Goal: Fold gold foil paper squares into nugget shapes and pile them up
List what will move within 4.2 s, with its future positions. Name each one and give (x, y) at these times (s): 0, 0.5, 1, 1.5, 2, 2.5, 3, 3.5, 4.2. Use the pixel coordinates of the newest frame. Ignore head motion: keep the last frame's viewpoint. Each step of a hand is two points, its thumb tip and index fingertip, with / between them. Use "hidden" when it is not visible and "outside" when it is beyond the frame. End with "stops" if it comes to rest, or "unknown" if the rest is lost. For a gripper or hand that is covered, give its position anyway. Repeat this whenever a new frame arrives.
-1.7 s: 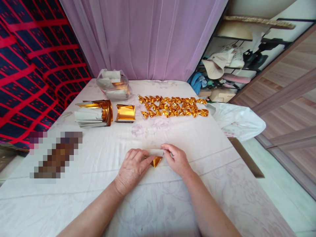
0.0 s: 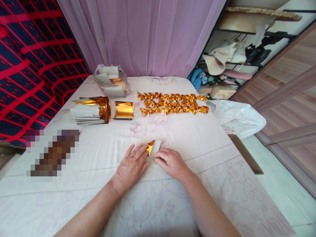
left hand: (148, 161)/(149, 152) (149, 164)/(150, 154) (149, 166)/(152, 156) (149, 167)/(153, 155) (150, 168)/(152, 157) (151, 168)/(153, 155) (152, 168)/(153, 155) (152, 168)/(152, 157) (150, 166)/(151, 159)
right hand: (156, 158)/(153, 160) (158, 156)/(155, 157) (157, 152)/(156, 153) (156, 150)/(156, 152) (156, 150)/(157, 153) (156, 151)/(156, 153) (155, 151)/(156, 152) (158, 149)/(156, 150) (160, 150)/(156, 149)

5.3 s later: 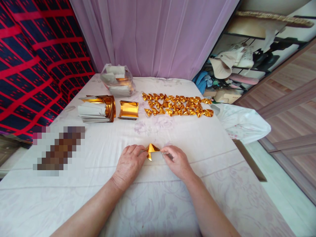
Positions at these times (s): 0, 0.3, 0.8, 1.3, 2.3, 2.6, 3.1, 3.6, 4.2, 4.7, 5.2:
left hand: (144, 156)/(148, 154) (150, 161)/(151, 157) (148, 161)/(149, 158) (150, 160)/(150, 157) (149, 158)/(151, 154) (149, 157)/(150, 155) (144, 162)/(147, 161) (143, 164)/(150, 161) (143, 165)/(152, 158) stops
right hand: (166, 155)/(161, 153) (161, 156)/(158, 156) (158, 159)/(153, 158) (160, 160)/(153, 157) (156, 159)/(153, 156) (161, 159)/(153, 154) (155, 158)/(153, 159) (157, 155)/(153, 156) (158, 155)/(157, 155) stops

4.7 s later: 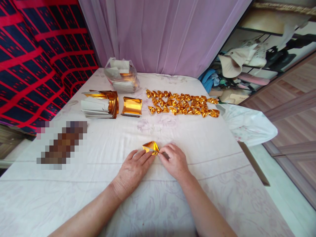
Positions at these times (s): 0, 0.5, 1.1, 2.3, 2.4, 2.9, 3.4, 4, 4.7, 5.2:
left hand: (146, 163)/(154, 157) (146, 163)/(155, 156) (146, 164)/(155, 156) (147, 163)/(154, 155) (147, 163)/(154, 156) (146, 161)/(151, 157) (139, 151)/(144, 149) (145, 159)/(147, 153) stops
right hand: (161, 153)/(160, 154) (160, 152)/(160, 155) (159, 151)/(160, 154) (159, 151)/(160, 150) (158, 152)/(160, 150) (158, 152)/(156, 152) (158, 152)/(156, 152) (157, 159)/(153, 155) (155, 159)/(153, 157) (159, 156)/(154, 154)

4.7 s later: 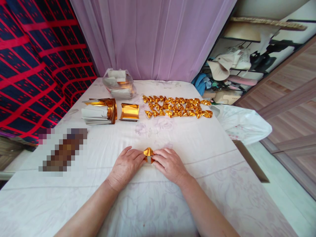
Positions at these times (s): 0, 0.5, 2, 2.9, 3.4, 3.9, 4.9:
left hand: (145, 159)/(146, 156) (144, 159)/(145, 156) (142, 152)/(140, 156) (141, 152)/(140, 153) (141, 154)/(147, 150) (140, 153)/(147, 150) (139, 152)/(143, 150)
right hand: (154, 161)/(151, 159) (157, 158)/(152, 156) (156, 151)/(156, 154) (156, 151)/(156, 152) (152, 152)/(155, 153) (156, 152)/(155, 153) (154, 152)/(148, 147)

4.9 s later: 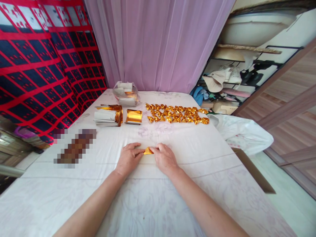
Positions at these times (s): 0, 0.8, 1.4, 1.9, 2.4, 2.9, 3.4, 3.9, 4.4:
gold foil paper piece: (148, 151) (147, 151) (148, 151) (149, 151) (149, 151) (149, 149) (153, 144) stops
left hand: (141, 153)/(145, 151) (140, 153)/(146, 151) (141, 152)/(147, 149) (144, 155)/(147, 148) (144, 153)/(147, 149) (144, 150)/(147, 148) (147, 143)/(149, 142) (146, 144)/(148, 144) (148, 145)/(147, 145)
right hand: (155, 153)/(149, 149) (153, 154)/(146, 150) (158, 155)/(150, 150) (159, 158)/(154, 153) (156, 154)/(153, 152) (157, 151)/(153, 151) (159, 144)/(157, 147) stops

